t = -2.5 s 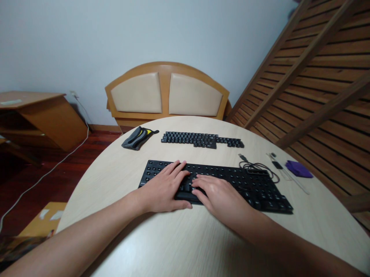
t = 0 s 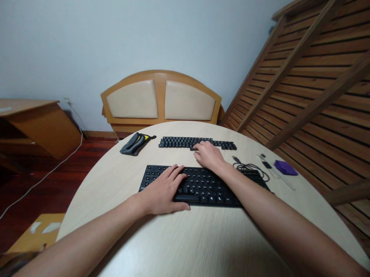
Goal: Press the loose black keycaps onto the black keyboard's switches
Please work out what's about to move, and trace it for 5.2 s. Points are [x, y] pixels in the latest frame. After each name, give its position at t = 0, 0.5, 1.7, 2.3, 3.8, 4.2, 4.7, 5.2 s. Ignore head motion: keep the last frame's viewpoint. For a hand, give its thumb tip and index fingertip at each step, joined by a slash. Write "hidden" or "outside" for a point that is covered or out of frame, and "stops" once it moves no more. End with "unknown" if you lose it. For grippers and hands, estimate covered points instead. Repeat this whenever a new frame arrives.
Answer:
small black keycap: [192, 149] [192, 150] [196, 185] [194, 186] [192, 191] stops
left hand: [191, 210]/[187, 178] [191, 211]/[187, 177] [191, 190]/[194, 185] [191, 191]/[192, 183] [192, 209]/[190, 176] unknown
right hand: [196, 152]/[194, 149] [193, 151]/[192, 150] [198, 188]/[195, 184] [197, 188]/[194, 185] [195, 194]/[190, 192] [194, 195]/[190, 195] [194, 195]/[190, 197] [194, 193]/[190, 194]

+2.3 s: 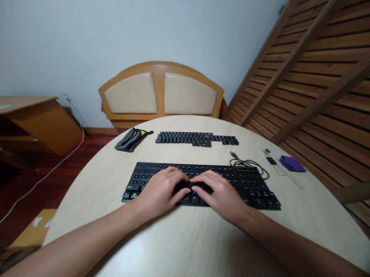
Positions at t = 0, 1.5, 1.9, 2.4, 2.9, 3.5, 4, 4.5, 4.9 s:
left hand: [188, 190]/[188, 181] [188, 209]/[187, 173] unknown
right hand: [194, 186]/[190, 183] [192, 193]/[186, 190] [191, 194]/[186, 193] stops

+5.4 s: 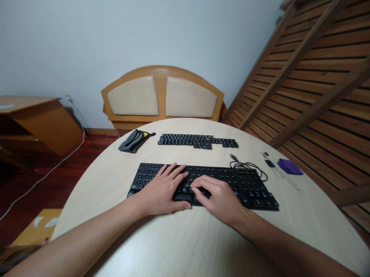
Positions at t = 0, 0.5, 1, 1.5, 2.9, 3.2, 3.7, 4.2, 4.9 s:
small black keycap: [195, 147] [195, 147] [195, 147] [195, 152] [197, 184] [197, 184] [197, 187] stops
right hand: [196, 188]/[192, 190] [200, 161]/[198, 155] [197, 149]/[195, 144] [196, 152]/[195, 151] [201, 184]/[196, 183] [200, 186]/[196, 184] [200, 190]/[197, 187] [200, 192]/[196, 190] [200, 192]/[197, 190]

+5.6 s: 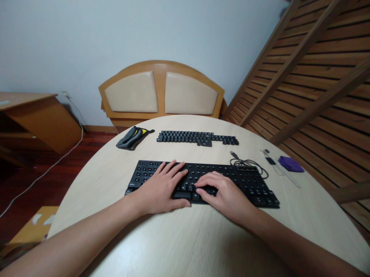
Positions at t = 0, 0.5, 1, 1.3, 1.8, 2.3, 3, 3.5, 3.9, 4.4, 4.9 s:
black keyboard: [199, 183] [199, 183] [199, 183] [199, 183] [199, 183] [199, 183] [199, 183] [199, 183] [199, 183] [199, 183] [190, 183]
small black keycap: [199, 144] [199, 144] [199, 144] [199, 144] [199, 144] [199, 144] [199, 144] [199, 144] [199, 144] [200, 147] [196, 172]
right hand: [199, 189]/[196, 189] [198, 189]/[194, 188] [198, 189]/[194, 188] [198, 189]/[193, 188] [198, 188]/[194, 188] [198, 189]/[195, 188] [199, 188]/[195, 187] [198, 188]/[197, 190] [204, 151]/[202, 147] [202, 149]/[200, 147] [198, 173]/[194, 171]

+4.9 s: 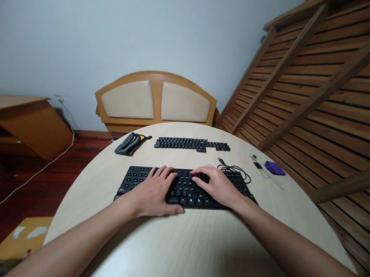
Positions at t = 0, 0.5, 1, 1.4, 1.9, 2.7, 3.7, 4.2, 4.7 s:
small black keycap: [193, 175] [193, 186] [190, 190] [190, 191] [193, 192] [188, 194] stops
left hand: [182, 211]/[179, 176] [191, 209]/[185, 174] [191, 209]/[184, 175] [192, 201]/[189, 182] [190, 194]/[191, 194] [184, 197]/[186, 196] [183, 197]/[187, 197] [182, 197]/[185, 198] [182, 196]/[183, 198]
right hand: [194, 177]/[191, 175] [194, 190]/[190, 187] [193, 194]/[187, 191] [193, 195]/[188, 192] [200, 209]/[193, 181] [196, 217]/[190, 182] stops

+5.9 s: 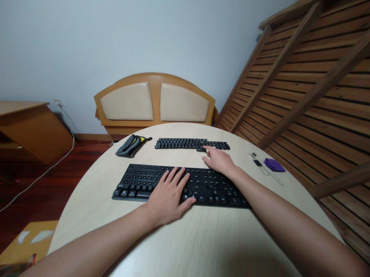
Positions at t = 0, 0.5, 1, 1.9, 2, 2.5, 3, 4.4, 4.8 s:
long black Shift keycap: [202, 150] [205, 156] [198, 181] [196, 182] [196, 182] [197, 187] stops
left hand: [196, 199]/[190, 175] [195, 199]/[190, 175] [191, 190]/[193, 177] [188, 185]/[194, 184] [188, 185]/[194, 184] [189, 189]/[193, 188] stops
right hand: [204, 157]/[203, 148] [208, 157]/[207, 156] [203, 185]/[199, 181] [202, 188]/[198, 184] [202, 188]/[198, 184] [202, 190]/[199, 187] [203, 191]/[199, 189] stops

